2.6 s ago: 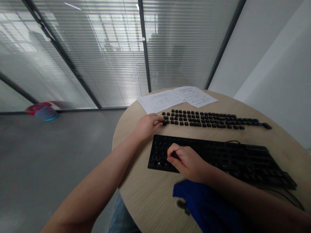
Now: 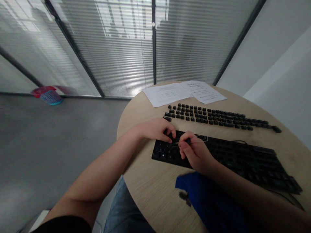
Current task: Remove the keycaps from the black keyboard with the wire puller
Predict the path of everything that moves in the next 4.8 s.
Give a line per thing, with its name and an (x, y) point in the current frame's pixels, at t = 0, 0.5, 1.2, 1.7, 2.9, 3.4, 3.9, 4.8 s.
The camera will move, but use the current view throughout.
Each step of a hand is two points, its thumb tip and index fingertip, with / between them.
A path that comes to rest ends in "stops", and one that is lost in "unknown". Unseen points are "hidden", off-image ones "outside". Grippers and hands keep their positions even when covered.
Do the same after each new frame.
wire keycap puller: (188, 141) (192, 134) (189, 133) (189, 134) (188, 137) (189, 138) (190, 138) (190, 135)
small black keycap: (173, 144) (175, 135) (174, 118) (172, 114) (172, 118) hidden hidden hidden
left hand: (171, 142)/(176, 141) (172, 138)/(176, 136) (172, 121)/(177, 118) (173, 118)/(177, 118) (173, 121)/(174, 120) (184, 124)/(180, 126) (182, 124)/(179, 126) (177, 134)/(174, 134)
right hand: (179, 142)/(180, 146) (184, 134)/(184, 137) (182, 131)/(182, 135) (181, 134)/(180, 138) (180, 137)/(179, 141) (179, 138)/(180, 143) (187, 133)/(185, 140) (184, 135)/(185, 141)

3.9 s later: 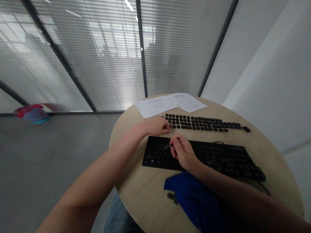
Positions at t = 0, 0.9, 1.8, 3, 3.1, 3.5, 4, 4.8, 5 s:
wire keycap puller: (174, 144) (173, 141) (172, 146) (175, 147) (176, 145) (182, 138) (179, 138) stops
small black keycap: hidden hidden hidden (164, 155) (166, 152) (167, 140) (164, 136) (164, 128) (163, 128)
left hand: (169, 133)/(167, 135) (165, 142)/(163, 142) (165, 145)/(163, 144) (166, 144)/(162, 142) (167, 141)/(163, 142) (167, 144)/(168, 141) (163, 139)/(165, 138) (166, 130)/(167, 130) (165, 131)/(166, 130)
right hand: (171, 139)/(171, 147) (169, 141)/(170, 147) (167, 145)/(170, 150) (172, 143)/(173, 149) (172, 143)/(173, 148) (176, 136)/(176, 141) (175, 136)/(174, 142) (172, 137)/(171, 142) (172, 137)/(171, 142)

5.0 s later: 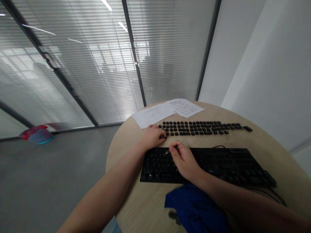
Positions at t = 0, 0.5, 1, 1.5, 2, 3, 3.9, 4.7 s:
wire keycap puller: (175, 147) (174, 148) (174, 148) (173, 153) (173, 155) (176, 159) (183, 140) (209, 141)
small black keycap: hidden hidden hidden hidden hidden (167, 171) (172, 145) (168, 129)
left hand: (164, 140)/(165, 139) (164, 140)/(165, 139) (171, 143)/(171, 145) (176, 149)/(173, 152) (177, 151)/(177, 151) (176, 151)/(177, 151) (172, 149)/(174, 146) (171, 131)/(171, 131)
right hand: (169, 147)/(169, 152) (170, 147)/(169, 153) (170, 146)/(172, 152) (167, 153)/(172, 159) (166, 159)/(172, 166) (171, 157)/(174, 164) (175, 140)/(178, 145) (201, 140)/(200, 145)

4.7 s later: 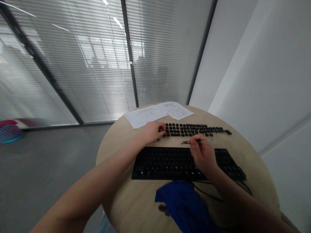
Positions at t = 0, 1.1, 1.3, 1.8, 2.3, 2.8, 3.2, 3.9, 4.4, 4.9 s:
wire keycap puller: (197, 141) (194, 149) (194, 149) (192, 149) (183, 152) (174, 157) (173, 159) (179, 154) (186, 150) (186, 151)
small black keycap: (161, 130) (162, 137) (162, 137) hidden hidden hidden hidden hidden hidden hidden
small black keycap: hidden hidden hidden hidden hidden hidden hidden (167, 161) (171, 151) (173, 151)
left hand: (163, 132)/(164, 132) (163, 140)/(163, 139) (162, 139)/(164, 139) (165, 136)/(162, 139) (164, 136)/(157, 142) (165, 158)/(162, 156) (165, 157)/(162, 156) (165, 157)/(162, 156) (171, 154)/(171, 152) (172, 154)/(173, 153)
right hand: (190, 140)/(190, 145) (187, 148)/(187, 153) (187, 149)/(187, 153) (186, 148)/(185, 152) (180, 152)/(178, 157) (169, 155)/(170, 162) (167, 162)/(169, 167) (176, 153)/(175, 159) (180, 150)/(180, 154) (180, 152)/(180, 155)

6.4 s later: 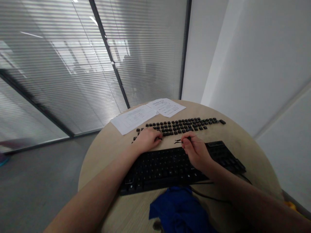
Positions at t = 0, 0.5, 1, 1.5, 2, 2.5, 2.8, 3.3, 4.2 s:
wire keycap puller: (188, 139) (187, 142) (185, 142) (187, 142) (176, 161) (171, 167) (171, 170) (174, 167) (181, 152)
left hand: (160, 141)/(160, 141) (159, 142)/(160, 142) (160, 141)/(161, 141) (155, 135)/(155, 136) (161, 162)/(158, 161) (161, 165)/(159, 162) (161, 165)/(158, 162) (161, 165)/(158, 162) (166, 157)/(169, 153)
right hand: (182, 139)/(181, 143) (181, 142)/(180, 146) (179, 143)/(179, 147) (182, 142)/(180, 146) (169, 163)/(170, 169) (165, 170)/(168, 175) (165, 177)/(168, 181) (167, 172)/(168, 176) (174, 153)/(174, 157)

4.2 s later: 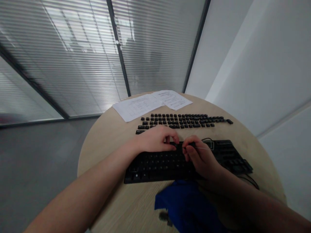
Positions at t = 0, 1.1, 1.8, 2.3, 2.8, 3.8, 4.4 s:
wire keycap puller: (191, 145) (203, 130) (202, 129) (202, 129) (196, 139) (183, 155) (183, 156)
small black keycap: (174, 144) (169, 122) (170, 130) stops
left hand: (174, 148)/(177, 145) (169, 127)/(171, 125) (169, 132)/(170, 131) (167, 127)/(166, 128) (163, 136)/(155, 140) (167, 151)/(158, 149) (167, 151)/(158, 149)
right hand: (184, 145)/(183, 149) (196, 129)/(197, 133) (195, 128)/(195, 132) (196, 128)/(195, 132) (189, 138)/(189, 145) (176, 160)/(178, 165) (176, 163)/(179, 167)

